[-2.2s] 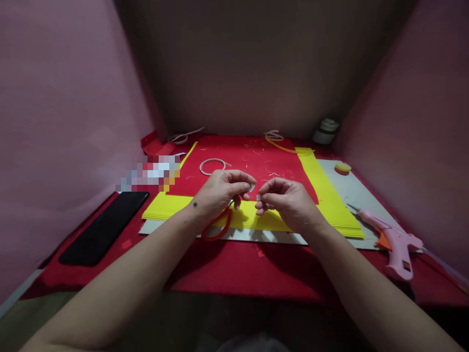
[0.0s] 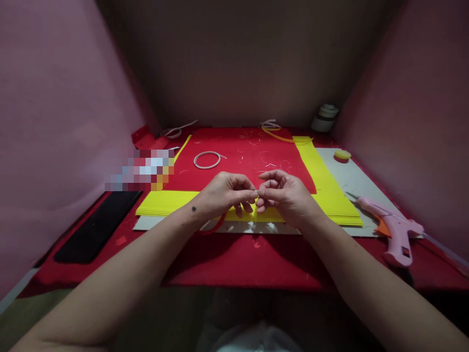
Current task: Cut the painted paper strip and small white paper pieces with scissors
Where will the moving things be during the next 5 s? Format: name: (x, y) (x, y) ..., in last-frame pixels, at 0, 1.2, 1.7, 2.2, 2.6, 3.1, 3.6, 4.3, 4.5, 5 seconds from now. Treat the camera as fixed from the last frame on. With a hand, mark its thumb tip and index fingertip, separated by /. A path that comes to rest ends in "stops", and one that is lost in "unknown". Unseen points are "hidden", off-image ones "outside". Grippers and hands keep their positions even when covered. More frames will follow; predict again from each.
red and yellow handled scissors: (215, 221) (215, 221) (215, 221) (215, 221) (215, 221) (215, 221) (217, 204) (257, 180) (266, 172) (261, 176)
small white paper piece: (257, 193) (254, 185) (254, 187) (247, 179) (253, 186) (253, 199) (260, 183) (284, 147) (285, 138) (276, 154)
left hand: (261, 196)/(257, 198) (255, 186)/(254, 192) (257, 189)/(252, 196) (246, 183)/(242, 186) (250, 186)/(248, 191) (256, 198)/(250, 205) (207, 215)/(203, 213) (253, 199)/(248, 195) (256, 192)/(254, 189) (251, 195)/(251, 190)
right hand: (256, 191)/(264, 178) (257, 183)/(262, 185) (256, 184)/(260, 187) (260, 182)/(258, 184) (260, 182)/(258, 189) (253, 197)/(258, 203) (260, 182)/(266, 188) (286, 150)/(287, 154) (283, 139)/(288, 142) (274, 154)/(280, 153)

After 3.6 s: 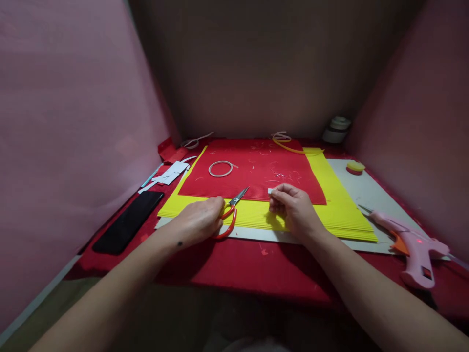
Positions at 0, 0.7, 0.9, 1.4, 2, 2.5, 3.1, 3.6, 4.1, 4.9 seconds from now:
red and yellow handled scissors: (230, 209) (267, 189) (276, 182) (271, 186) (269, 188) (264, 189) (251, 181) (253, 189) (255, 190) (250, 191)
small white paper piece: (270, 192) (293, 160) (294, 152) (286, 165) (282, 169) (279, 171) (275, 167) (271, 172) stops
left hand: (220, 219)/(217, 217) (263, 206)/(259, 203) (266, 201)/(264, 197) (262, 203)/(261, 198) (259, 203)/(259, 198) (255, 205)/(255, 199) (242, 198)/(241, 195) (247, 203)/(245, 204) (248, 204)/(246, 204) (240, 204)/(239, 205)
right hand: (271, 191)/(276, 197) (295, 162)/(296, 166) (293, 153)/(297, 156) (284, 166)/(289, 165) (280, 169)/(287, 168) (279, 170)/(285, 170) (276, 168)/(279, 173) (274, 170)/(277, 172) (273, 172)/(276, 174) (273, 172)/(276, 176)

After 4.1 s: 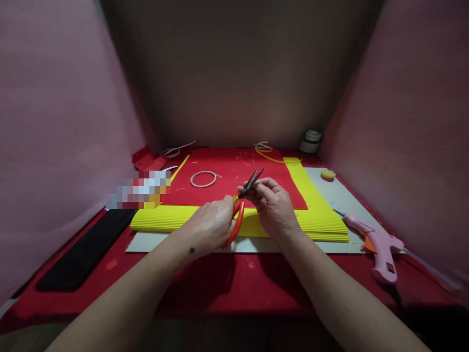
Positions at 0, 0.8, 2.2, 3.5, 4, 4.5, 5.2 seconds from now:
red and yellow handled scissors: (239, 202) (235, 203) (242, 207) (241, 205) (238, 205) (219, 180) (236, 203)
small white paper piece: (254, 185) (255, 184) (264, 182) (264, 179) (266, 181) (245, 195) (258, 186)
left hand: (233, 217)/(231, 216) (225, 217)/(224, 218) (236, 221)/(230, 222) (238, 221)/(232, 222) (232, 217)/(225, 220) (243, 198)/(232, 192) (229, 216)/(224, 216)
right hand: (256, 183)/(259, 186) (256, 183)/(259, 188) (264, 187)/(267, 188) (265, 182)/(267, 184) (267, 181)/(269, 183) (249, 194)/(251, 197) (258, 185)/(262, 186)

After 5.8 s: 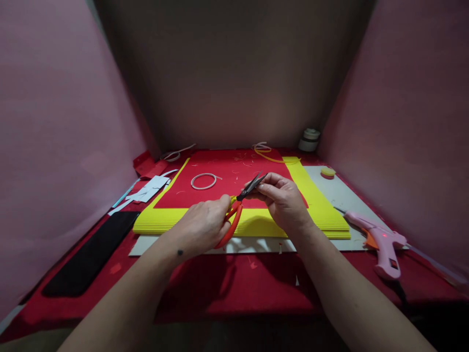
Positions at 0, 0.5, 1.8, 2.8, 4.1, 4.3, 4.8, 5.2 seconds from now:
red and yellow handled scissors: (236, 203) (232, 200) (215, 191) (233, 201) (226, 208) (229, 210) stops
small white paper piece: (256, 186) (254, 183) (235, 202) (243, 222) (257, 192) (260, 191) stops
left hand: (230, 217)/(226, 218) (231, 211)/(223, 214) (236, 204)/(231, 197) (246, 228)/(238, 216) (225, 220)/(216, 222) (227, 221)/(217, 223) (231, 225)/(220, 225) (227, 223)/(219, 225)
right hand: (257, 185)/(260, 186) (256, 185)/(259, 187) (244, 203)/(234, 204) (243, 219)/(248, 222) (261, 190)/(266, 191) (260, 195)/(264, 192) (260, 200)/(263, 196) (260, 201)/(262, 197)

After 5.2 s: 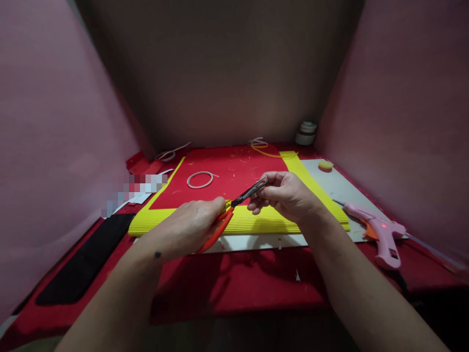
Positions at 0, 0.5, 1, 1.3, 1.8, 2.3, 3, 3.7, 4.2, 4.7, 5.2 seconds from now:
red and yellow handled scissors: (228, 209) (227, 210) (220, 195) (216, 183) (220, 187) (215, 183) (220, 210) (220, 210) (221, 211) (220, 182) (218, 182)
small white paper piece: (259, 189) (262, 190) (257, 190) (251, 189) (239, 208) (237, 199) (255, 192) (255, 192) (256, 192) (245, 196) (236, 203)
left hand: (224, 221)/(216, 223) (222, 222)/(215, 224) (221, 209)/(217, 212) (233, 199)/(231, 195) (239, 205)/(234, 200) (232, 200)/(228, 198) (219, 218)/(207, 223) (218, 219)/(207, 224) (213, 223)/(207, 226) (238, 204)/(229, 200) (237, 201)/(229, 197)
right hand: (257, 197)/(259, 193) (263, 200)/(260, 199) (258, 193)/(262, 194) (251, 190)/(255, 192) (238, 209)/(244, 210) (239, 202)/(244, 201) (253, 202)/(254, 198) (255, 203)/(254, 201) (254, 203)/(253, 201) (244, 199)/(248, 199) (235, 205)/(240, 205)

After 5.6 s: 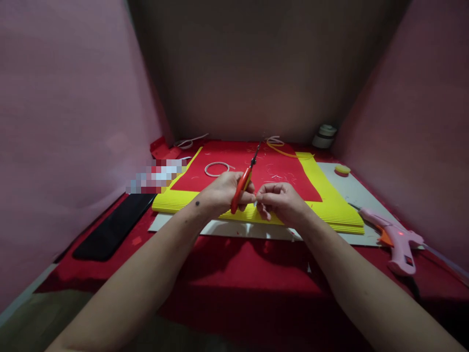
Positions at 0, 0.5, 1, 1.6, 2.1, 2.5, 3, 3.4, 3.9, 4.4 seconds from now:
red and yellow handled scissors: (245, 178) (235, 173) (239, 174) (236, 167) (244, 193) (246, 192) (247, 193) (248, 194) (249, 195) (245, 174)
small white paper piece: (256, 200) (258, 190) (256, 188) (259, 188) (271, 178) (271, 179) (272, 179) (273, 179) (271, 180) (262, 182)
left hand: (261, 202)/(252, 195) (256, 187)/(251, 190) (258, 191)/(251, 187) (251, 187)/(248, 182) (241, 202)/(233, 205) (243, 201)/(235, 205) (246, 200)/(237, 205) (246, 203)/(236, 207) (237, 207)/(237, 208) (250, 189)/(246, 188)
right hand: (256, 199)/(260, 203) (260, 187)/(263, 193) (260, 186)/(261, 191) (260, 188)/(264, 188) (275, 178)/(278, 177) (273, 180)/(276, 179) (273, 179)/(278, 179) (273, 180)/(277, 179) (272, 180)/(278, 179) (267, 182)/(268, 182)

